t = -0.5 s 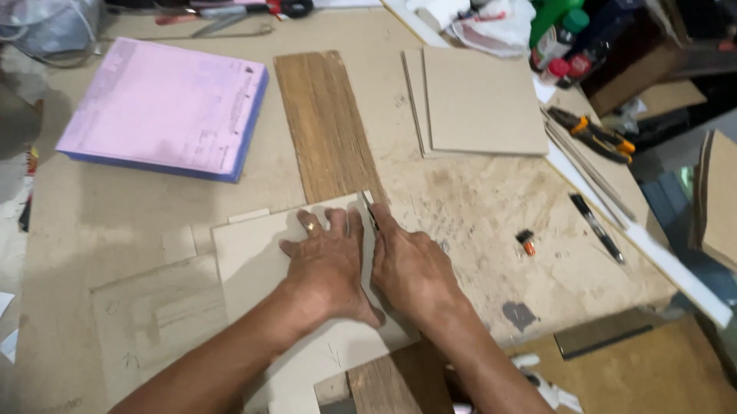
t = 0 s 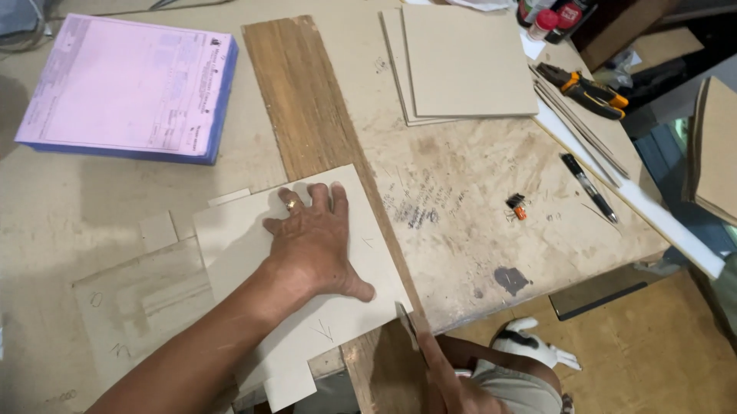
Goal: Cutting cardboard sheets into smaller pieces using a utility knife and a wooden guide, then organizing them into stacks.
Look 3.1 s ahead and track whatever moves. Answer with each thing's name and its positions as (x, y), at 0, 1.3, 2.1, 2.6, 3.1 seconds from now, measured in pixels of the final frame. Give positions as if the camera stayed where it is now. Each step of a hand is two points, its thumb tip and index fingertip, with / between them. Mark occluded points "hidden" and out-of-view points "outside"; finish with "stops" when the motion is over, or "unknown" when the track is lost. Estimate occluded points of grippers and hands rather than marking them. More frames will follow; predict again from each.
utility knife: (408, 327) (354, 192) (401, 313) (440, 312) (357, 195)
right hand: (433, 370)/(408, 355) (367, 223)/(362, 178) (420, 366)/(416, 314) (447, 359)/(422, 330) (370, 228)/(367, 187)

